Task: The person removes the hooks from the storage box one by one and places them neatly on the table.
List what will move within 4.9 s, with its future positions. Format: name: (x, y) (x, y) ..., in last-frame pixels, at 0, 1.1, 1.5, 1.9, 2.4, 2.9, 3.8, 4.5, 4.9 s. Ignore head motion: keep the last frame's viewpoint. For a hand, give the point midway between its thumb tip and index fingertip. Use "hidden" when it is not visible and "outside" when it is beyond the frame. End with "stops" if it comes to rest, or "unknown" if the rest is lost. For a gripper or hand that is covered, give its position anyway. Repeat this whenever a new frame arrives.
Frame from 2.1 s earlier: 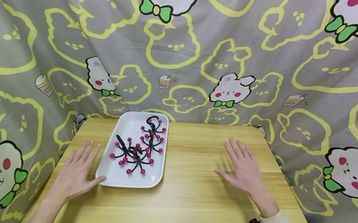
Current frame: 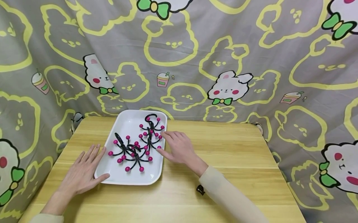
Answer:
black multi-prong hook with pink ball tips: (150, 140) (150, 140) (150, 140) (150, 139) (149, 139) (149, 137) (157, 134) (170, 138) (181, 139)
right hand: (158, 142) (148, 134) (148, 133) (148, 132) (148, 131) (147, 127) (155, 122) (172, 125) (184, 127)

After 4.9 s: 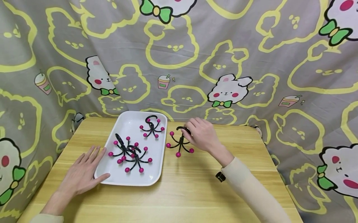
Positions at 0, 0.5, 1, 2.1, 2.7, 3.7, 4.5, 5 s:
black multi-prong hook with pink ball tips: (181, 141) (194, 143) (206, 141) (222, 140) (224, 135) (225, 132) stops
right hand: (184, 129) (198, 131) (211, 130) (229, 130) (230, 126) (233, 123) (228, 121) (218, 120)

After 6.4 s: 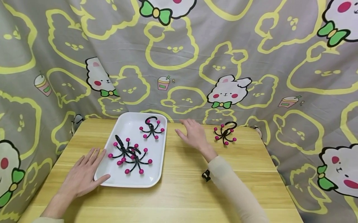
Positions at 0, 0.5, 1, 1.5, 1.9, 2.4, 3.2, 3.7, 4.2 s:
right hand: (177, 126) (164, 126) (155, 125) (154, 122) (153, 120) (150, 118) (149, 117) (151, 119) (151, 120)

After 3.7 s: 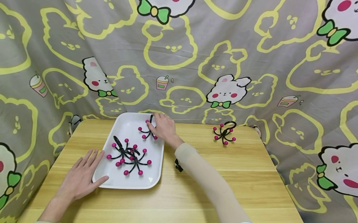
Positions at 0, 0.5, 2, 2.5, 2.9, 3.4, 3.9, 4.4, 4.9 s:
black multi-prong hook with pink ball tips: (151, 128) (151, 128) (149, 129) (152, 129) (154, 127) (163, 126) (173, 126) (182, 129) (185, 132)
right hand: (150, 119) (150, 120) (147, 120) (151, 118) (154, 117) (163, 115) (174, 115) (184, 119) (188, 122)

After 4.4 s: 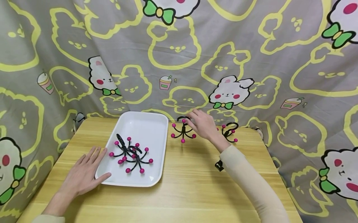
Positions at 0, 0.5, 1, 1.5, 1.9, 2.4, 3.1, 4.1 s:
right hand: (186, 119) (190, 122) (192, 123) (193, 123) (194, 121) (195, 121) (190, 122) (161, 139)

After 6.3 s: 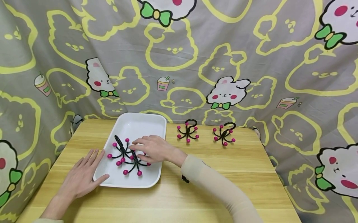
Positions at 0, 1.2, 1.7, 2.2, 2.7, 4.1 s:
black multi-prong hook with pink ball tips: (136, 161) (136, 161) (136, 161) (137, 162) (137, 160) (156, 152)
right hand: (132, 154) (132, 154) (133, 154) (133, 153) (134, 151) (155, 141)

